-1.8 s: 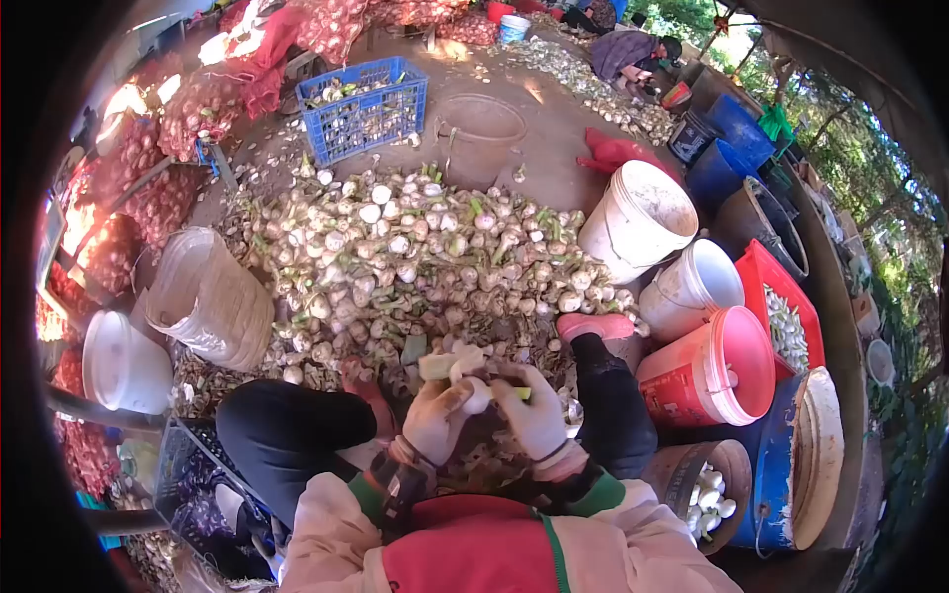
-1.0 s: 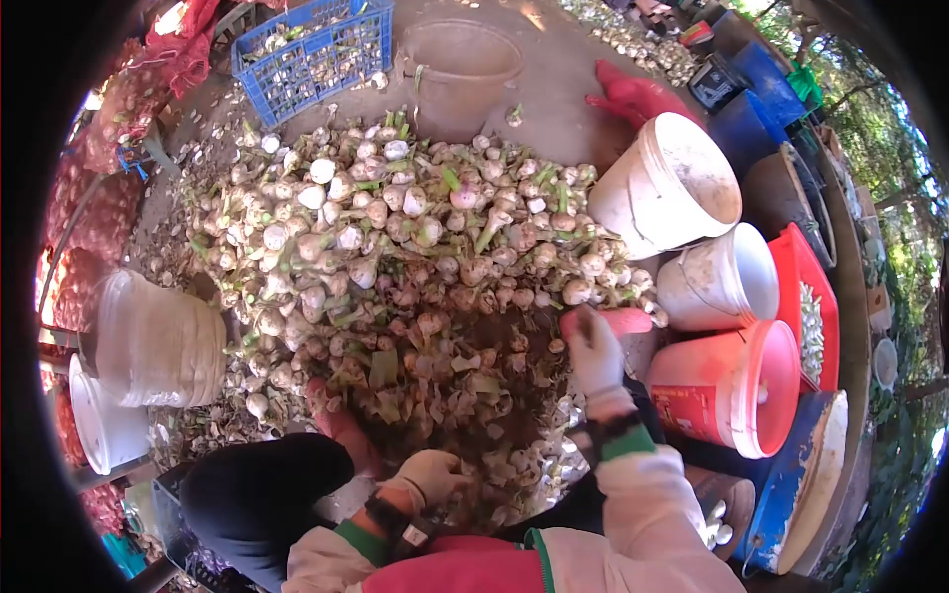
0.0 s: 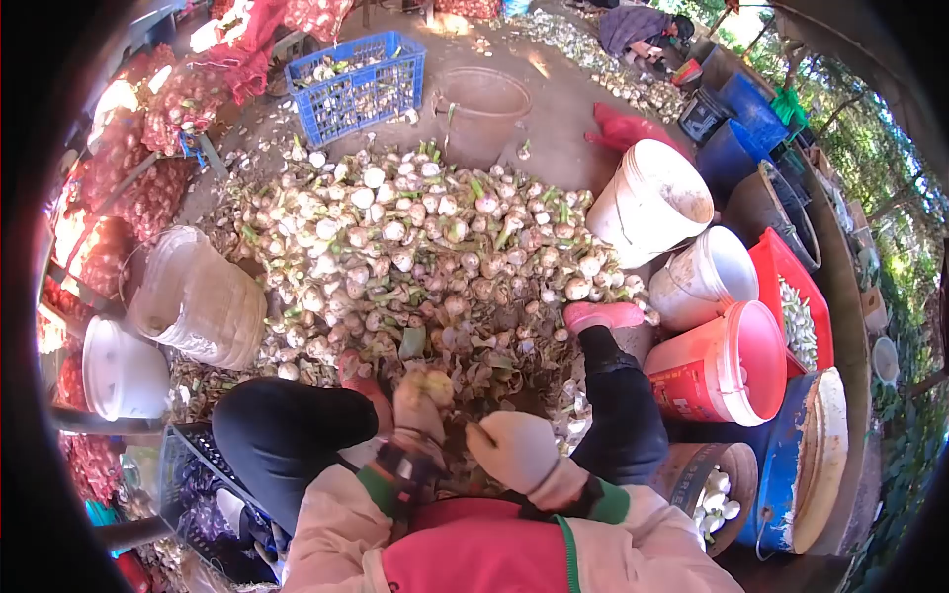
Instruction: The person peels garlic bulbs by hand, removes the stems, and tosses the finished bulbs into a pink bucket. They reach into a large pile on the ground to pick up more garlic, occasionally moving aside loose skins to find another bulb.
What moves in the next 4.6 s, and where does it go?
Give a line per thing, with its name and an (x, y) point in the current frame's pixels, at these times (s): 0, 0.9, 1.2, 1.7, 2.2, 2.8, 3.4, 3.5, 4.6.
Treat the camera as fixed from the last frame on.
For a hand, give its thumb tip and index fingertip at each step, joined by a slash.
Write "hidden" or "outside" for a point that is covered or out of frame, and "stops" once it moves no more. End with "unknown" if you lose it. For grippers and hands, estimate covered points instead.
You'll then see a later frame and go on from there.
small garlic bulb: (434, 387) (499, 396) (524, 425) (519, 425) (722, 469) hidden hidden hidden hidden
large garlic bulb: hidden hidden hidden hidden hidden (452, 305) (447, 407) (446, 407) (499, 387)
left hand: (418, 368)/(434, 365) (479, 416)/(492, 412) (388, 375)/(404, 372) (484, 426)/(488, 423) (476, 448)/(483, 441) (455, 408)/(452, 408) (424, 377)/(446, 377) (421, 377)/(440, 376) (485, 421)/(497, 415)
right hand: (470, 422)/(489, 439) (486, 418)/(507, 382) (526, 398)/(500, 402) (527, 423)/(523, 403) (714, 460)/(724, 450) (438, 342)/(434, 328) (476, 401)/(477, 399) (474, 402)/(482, 408) (503, 399)/(503, 377)

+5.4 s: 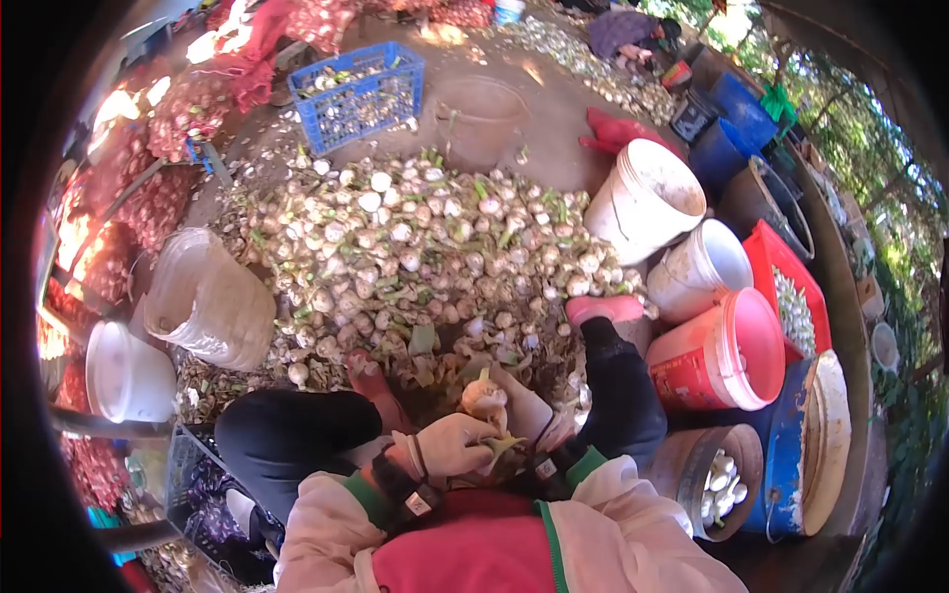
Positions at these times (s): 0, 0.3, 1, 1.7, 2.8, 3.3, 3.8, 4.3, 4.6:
large garlic bulb: (483, 399) (522, 386) (463, 362) (482, 380) hidden hidden hidden hidden hidden
large garlic bulb with green stem: hidden hidden hidden hidden (575, 287) (575, 287) (554, 308) (545, 328) (488, 345)
left hand: (484, 451)/(489, 450) (440, 360)/(448, 343) (460, 393)/(449, 372) (445, 374)/(456, 364) (504, 376)/(503, 379) (502, 365)/(508, 368) (488, 357)/(496, 365) (485, 375)/(489, 382) (463, 332)/(484, 333)
right hand: (496, 373)/(476, 374) (515, 400)/(521, 368) (488, 376)/(491, 369) (507, 378)/(489, 366) (594, 266)/(605, 254) (584, 290)/(596, 282) (567, 289)/(570, 292) (535, 329)/(549, 320) (490, 370)/(489, 348)

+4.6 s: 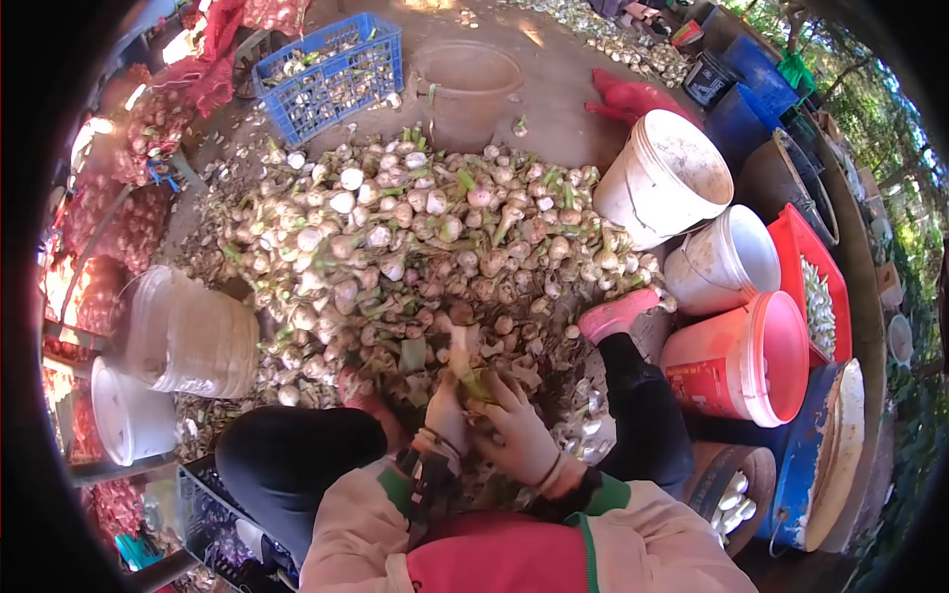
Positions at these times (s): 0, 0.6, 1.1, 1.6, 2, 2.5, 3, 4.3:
large garlic bulb with green stem: (477, 388) (487, 453) (511, 433) (517, 437) (485, 468) (527, 524) (517, 476) hidden
left hand: (449, 369)/(475, 365) (447, 413)/(482, 409) (480, 439)/(490, 425) (388, 423)/(405, 401) (469, 493)/(468, 476) (499, 535)/(476, 488) (362, 398)/(370, 380) (501, 406)/(494, 403)
right hand: (478, 427)/(476, 404) (502, 492)/(531, 441) (522, 449)/(521, 416) (517, 427)/(504, 405) (513, 471)/(520, 446) (580, 527)/(576, 516) (564, 487)/(557, 473) (572, 256)/(586, 249)

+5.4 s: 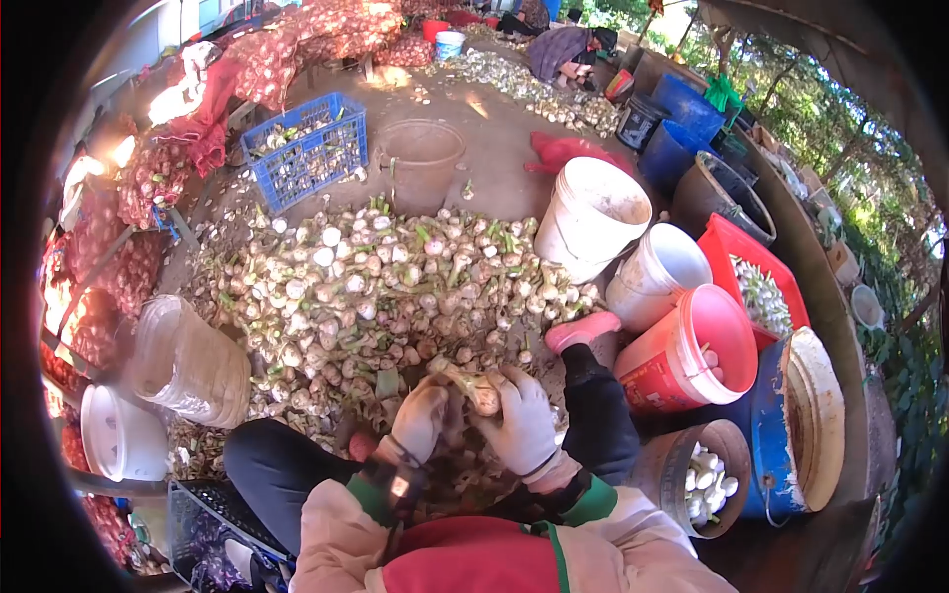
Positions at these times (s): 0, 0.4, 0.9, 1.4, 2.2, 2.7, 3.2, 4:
garlic bulb with long stem: (482, 396) (497, 400) (480, 406) (455, 416) (487, 418) (712, 304) hidden hidden
bunch of loose garlic skins: hidden hidden hidden hidden hidden (453, 404) (447, 396) (476, 488)
left hand: (440, 385)/(458, 388) (470, 408)/(481, 408) (365, 395)/(373, 379) (409, 399)/(402, 366) (462, 414)/(469, 404) (494, 450)/(487, 434) (433, 398)/(439, 392) (451, 518)/(455, 514)
right hand: (472, 425)/(483, 380) (506, 378)/(492, 375) (476, 407)/(474, 388) (473, 416)/(475, 411) (519, 418)/(506, 412) (693, 325)/(702, 314) (465, 391)/(462, 378) (480, 438)/(486, 437)

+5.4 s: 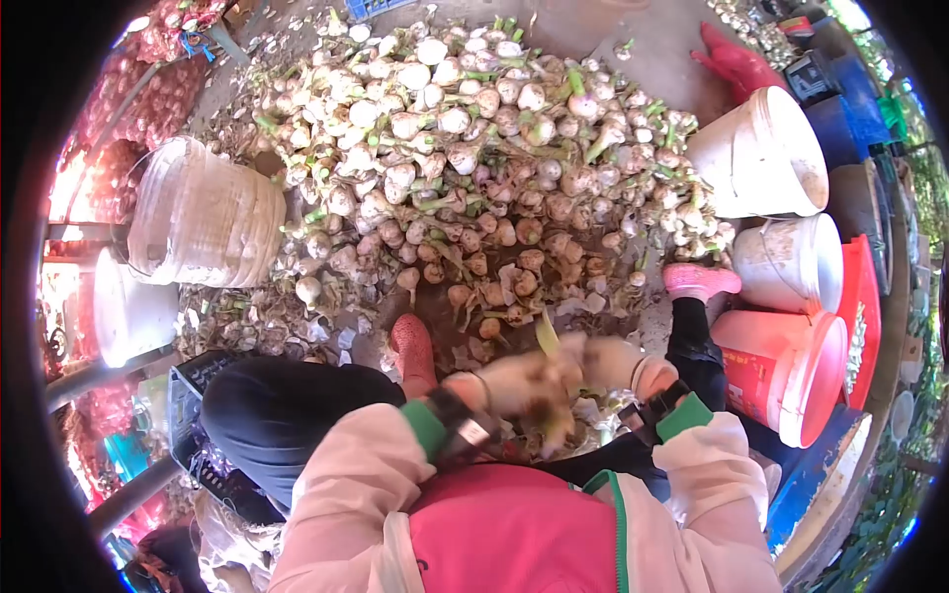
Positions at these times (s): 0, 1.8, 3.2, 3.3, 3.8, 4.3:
garlic bulb with pale stem: hidden (573, 435) (587, 454) (604, 436) (762, 518) hidden
left hand: (544, 383)/(552, 370) (531, 420)/(548, 413) (549, 458)/(539, 452) (545, 432)/(541, 423) (537, 463)/(538, 448) (502, 388)/(490, 377)
right hand: (582, 364)/(583, 348) (549, 464)/(584, 443) (623, 436)/(604, 428) (634, 426)/(616, 425) (754, 509)/(766, 503) (536, 348)/(531, 339)

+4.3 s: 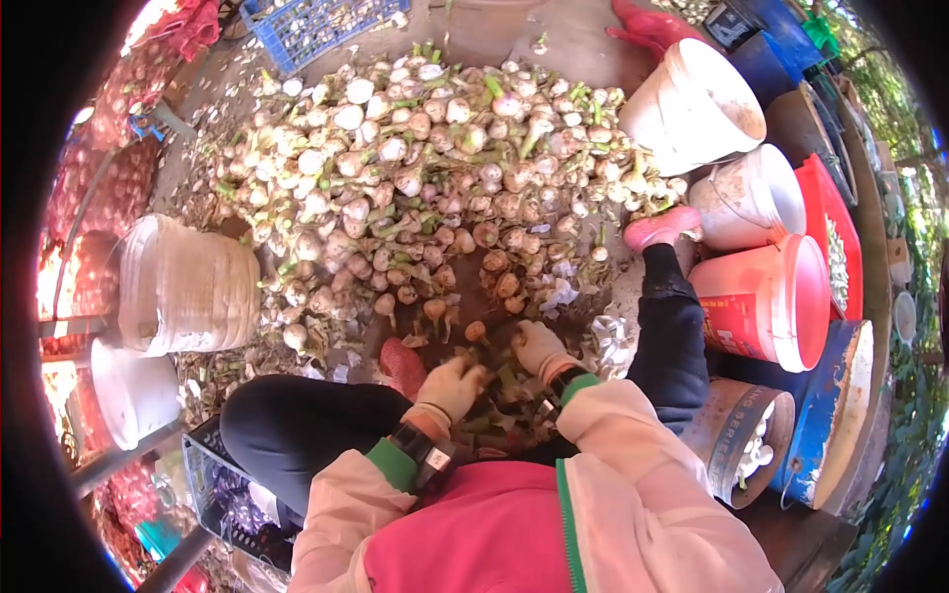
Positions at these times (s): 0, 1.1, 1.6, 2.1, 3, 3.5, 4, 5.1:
small garlic bulb with green stem: (476, 331) (557, 361) (525, 361) (497, 363) hidden hidden hidden hidden
small garlic bulb with stem: hidden hidden hidden hidden hidden (410, 309) (435, 386) (496, 384)
left hand: (489, 380)/(478, 375) (552, 400)/(559, 411) (534, 419)/(546, 412) (486, 412)/(481, 381) (452, 364)/(458, 354) (388, 318)/(408, 313) (414, 361)/(449, 363) (382, 377)/(414, 370)
right hand: (517, 340)/(510, 333) (577, 415)/(584, 389) (529, 388)/(527, 359) (520, 371)/(500, 358) (288, 289)/(283, 235) (405, 314)/(404, 292) (511, 433)/(532, 423) (498, 335)/(467, 349)

